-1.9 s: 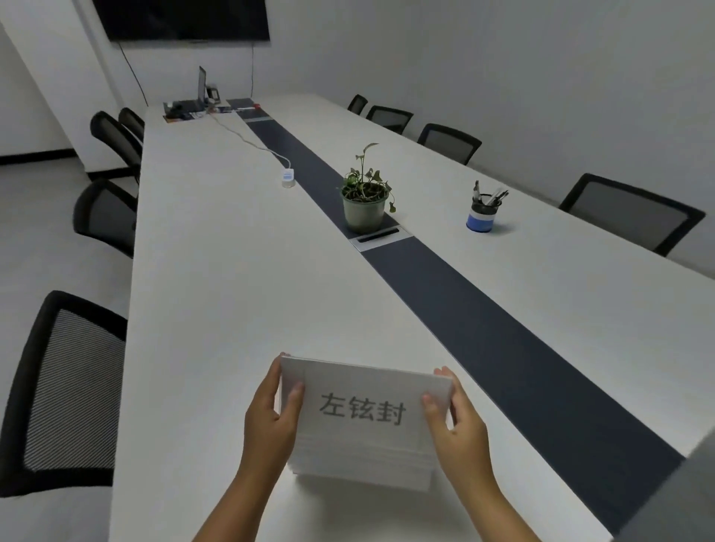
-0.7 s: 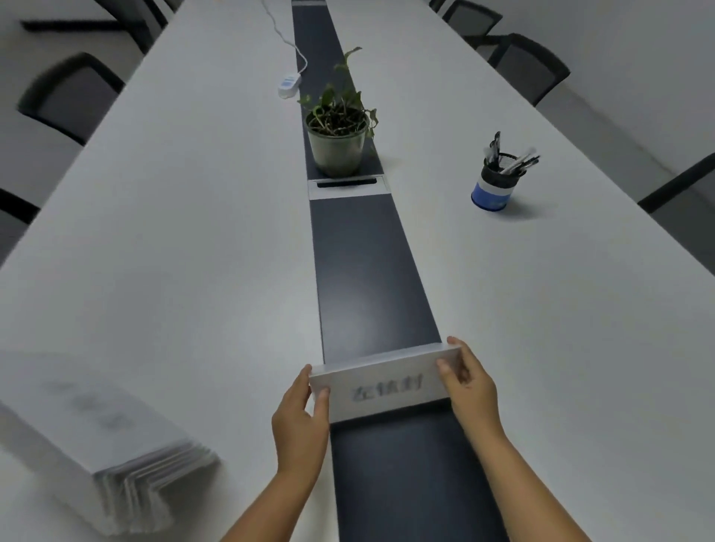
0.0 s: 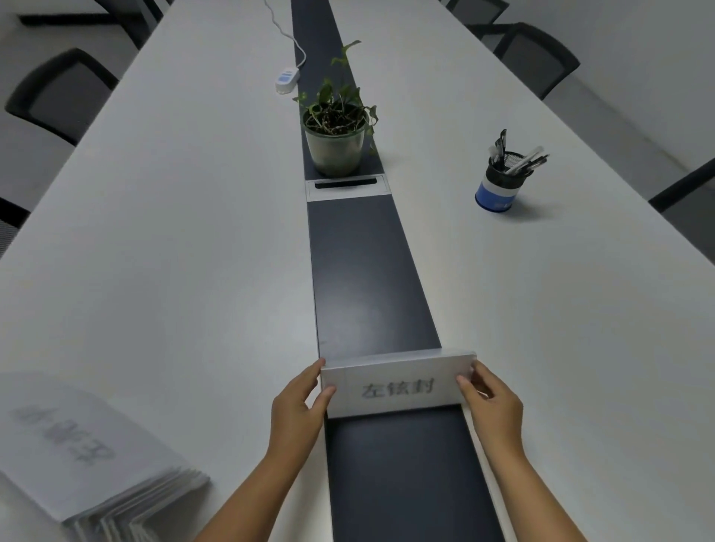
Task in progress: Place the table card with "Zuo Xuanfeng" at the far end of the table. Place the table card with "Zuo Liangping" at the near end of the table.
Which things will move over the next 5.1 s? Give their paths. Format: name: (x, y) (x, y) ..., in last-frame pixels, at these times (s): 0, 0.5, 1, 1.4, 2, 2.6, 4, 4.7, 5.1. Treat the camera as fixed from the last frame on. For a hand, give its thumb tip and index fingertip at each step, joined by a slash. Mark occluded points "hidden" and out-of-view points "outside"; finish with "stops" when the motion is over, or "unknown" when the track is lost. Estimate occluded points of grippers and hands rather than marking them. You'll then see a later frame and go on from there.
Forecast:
white name card 左亮平 (Zuo Liangping): (73, 441) (73, 441) (73, 441) (73, 441) (73, 441) (117, 439) outside outside outside
stack of folded white name cards: (89, 475) (89, 475) (89, 475) (89, 475) (89, 475) (104, 480) outside outside outside
left hand: (331, 387)/(322, 355) (331, 391)/(322, 356) (332, 398)/(324, 363) (333, 402)/(325, 368) (266, 462)/(259, 430) outside/(2, 380) outside outside outside
right hand: (460, 378)/(468, 356) (460, 380)/(463, 363) (463, 385)/(465, 371) (466, 391)/(467, 377) (416, 426)/(427, 402) (78, 529)/(159, 457) unknown

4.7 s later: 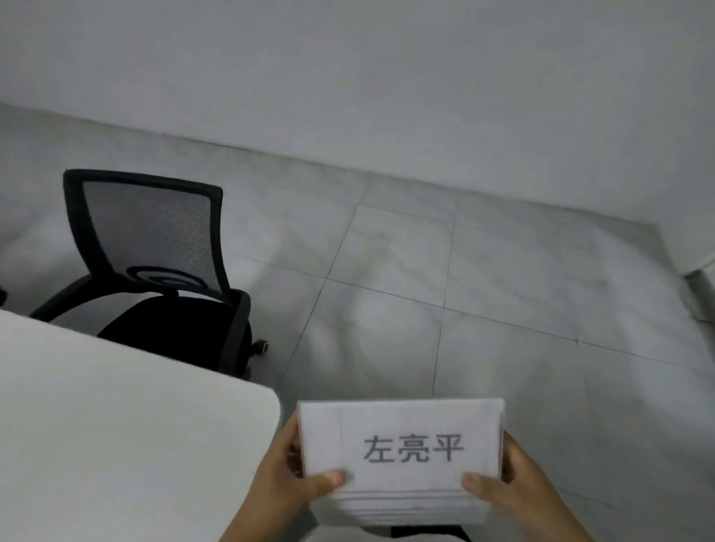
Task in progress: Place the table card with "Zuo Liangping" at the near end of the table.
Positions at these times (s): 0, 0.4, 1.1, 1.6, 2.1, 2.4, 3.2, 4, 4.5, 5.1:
white name card 左亮平 (Zuo Liangping): (402, 445) (395, 257) (305, 129) (203, 108) (65, 108) outside outside outside outside outside
stack of folded white name cards: (402, 481) (394, 327) (329, 204) (247, 190) (142, 196) (78, 224) outside outside outside outside
left hand: (348, 501)/(322, 418) (383, 270)/(352, 257) (290, 119)/(269, 137) (205, 103)/(180, 120) (63, 107)/(28, 121) outside outside outside outside outside
right hand: (461, 525)/(456, 436) (442, 253)/(426, 227) (327, 126)/(321, 119) (219, 84)/(202, 99) (86, 93)/(64, 95) outside outside outside outside outside

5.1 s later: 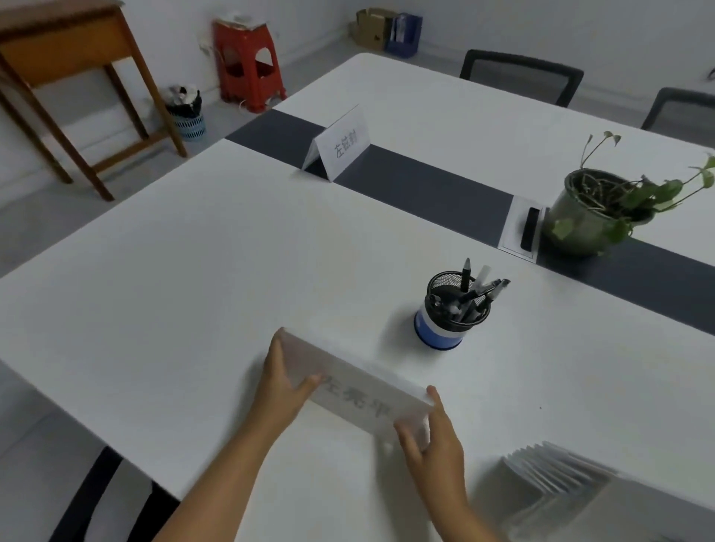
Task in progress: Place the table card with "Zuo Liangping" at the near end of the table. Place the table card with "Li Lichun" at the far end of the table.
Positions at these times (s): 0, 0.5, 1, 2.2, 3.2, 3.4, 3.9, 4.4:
white name card 左亮平 (Zuo Liangping): (353, 389) (344, 347) (343, 344) (326, 332) stops
white name card 李利春 (Li Lichun): (648, 516) (648, 516) (648, 516) (648, 516) (646, 471) outside outside outside
left hand: (321, 371)/(288, 324) (306, 349)/(273, 317) (306, 343)/(275, 314) (351, 466)/(337, 422) outside outside outside outside
right hand: (395, 422)/(423, 381) (375, 375)/(407, 348) (374, 368)/(404, 344) outside/(460, 515) outside outside outside outside

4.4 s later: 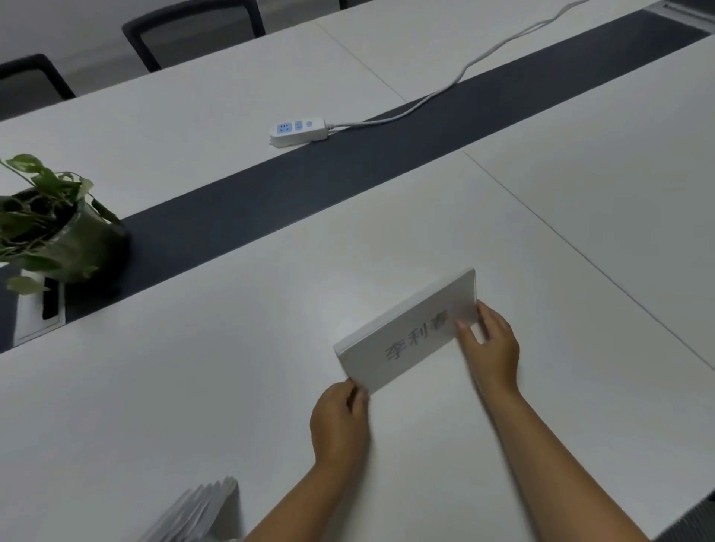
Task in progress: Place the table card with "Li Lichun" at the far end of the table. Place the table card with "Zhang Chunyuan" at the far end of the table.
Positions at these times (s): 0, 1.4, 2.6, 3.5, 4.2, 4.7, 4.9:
white name card 李利春 (Li Lichun): (411, 333) (409, 309) stops
stack of folded white name cards: (195, 517) (195, 517) outside outside outside outside outside
left hand: (359, 386)/(367, 396) (358, 403)/(340, 369) outside unknown
right hand: (458, 321)/(475, 298) (456, 329)/(486, 315) outside unknown

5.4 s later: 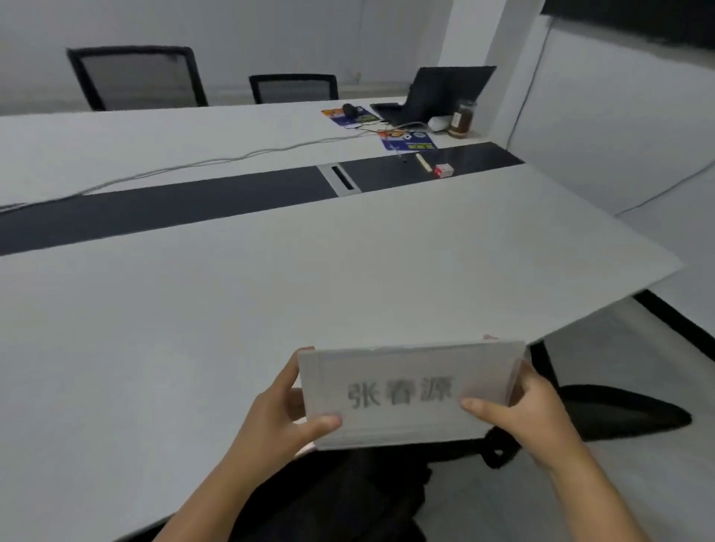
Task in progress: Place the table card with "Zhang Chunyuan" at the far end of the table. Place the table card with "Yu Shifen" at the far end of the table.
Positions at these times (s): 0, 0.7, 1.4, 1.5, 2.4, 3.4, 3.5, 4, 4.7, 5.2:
white name card 张春源 (Zhang Chunyuan): (409, 390) (357, 294) (260, 261) (208, 293) (192, 314) (195, 305) (195, 305) (178, 307) stops
white name card 余世芬 (Yu Shifen): hidden hidden (353, 299) (353, 299) (353, 299) (353, 299) (353, 299) (353, 299) (353, 299) (365, 275)
stack of folded white name cards: (409, 408) (360, 301) (347, 306) stops
left hand: (341, 425)/(331, 357) (322, 303)/(298, 264) (189, 276)/(173, 258) (123, 307)/(114, 287) (114, 338)/(118, 330) (122, 329)/(127, 333) (121, 329)/(127, 332) (108, 334)/(105, 330) (309, 293)/(283, 271) (328, 267)/(321, 243)
right hand: (454, 402)/(479, 346) (384, 284)/(387, 251) (292, 233)/(300, 196) (234, 262)/(250, 227) (221, 308)/(231, 304) (229, 300)/(238, 299) (229, 302)/(238, 300) (218, 326)/(235, 317) (403, 285)/(416, 263) (402, 256)/(406, 236)

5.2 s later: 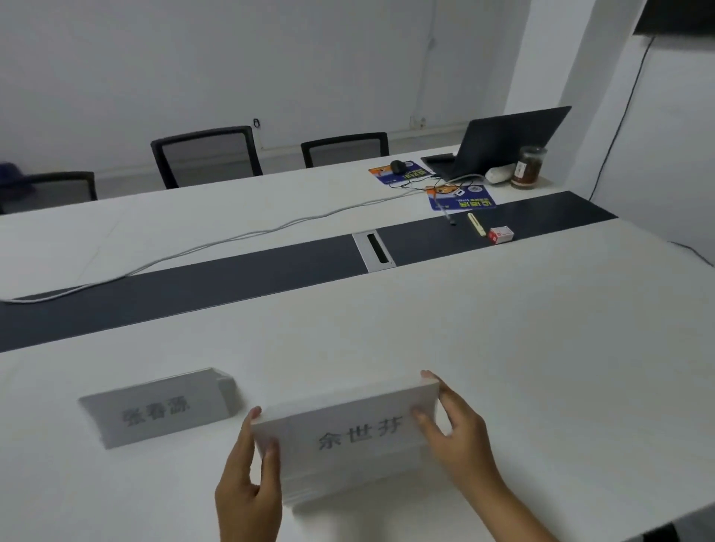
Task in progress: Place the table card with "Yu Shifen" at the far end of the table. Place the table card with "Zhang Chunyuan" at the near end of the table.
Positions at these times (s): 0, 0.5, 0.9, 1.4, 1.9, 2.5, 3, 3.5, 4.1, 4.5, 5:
white name card 余世芬 (Yu Shifen): (352, 430) (525, 354) (487, 355) (471, 348) (459, 325) stops
stack of folded white name cards: (357, 478) (357, 478) (357, 478) (357, 478) (357, 478) (357, 478) (357, 478) (357, 478) (346, 450) outside outside
left hand: (283, 439)/(280, 399) (456, 352)/(437, 318) (449, 366)/(429, 343) (434, 380)/(438, 379) (423, 353)/(411, 345) (423, 352)/(415, 348) (423, 355)/(403, 345) (462, 471)/(455, 450) (296, 460)/(268, 420) outside/(261, 484) outside
right hand: (406, 404)/(415, 370) (584, 337)/(589, 306) (520, 335)/(523, 316) (516, 362)/(519, 351) (499, 337)/(503, 332) (499, 336)/(504, 333) (497, 334)/(504, 329) (518, 421)/(522, 410) (377, 437)/(392, 395) outside/(427, 475) unknown

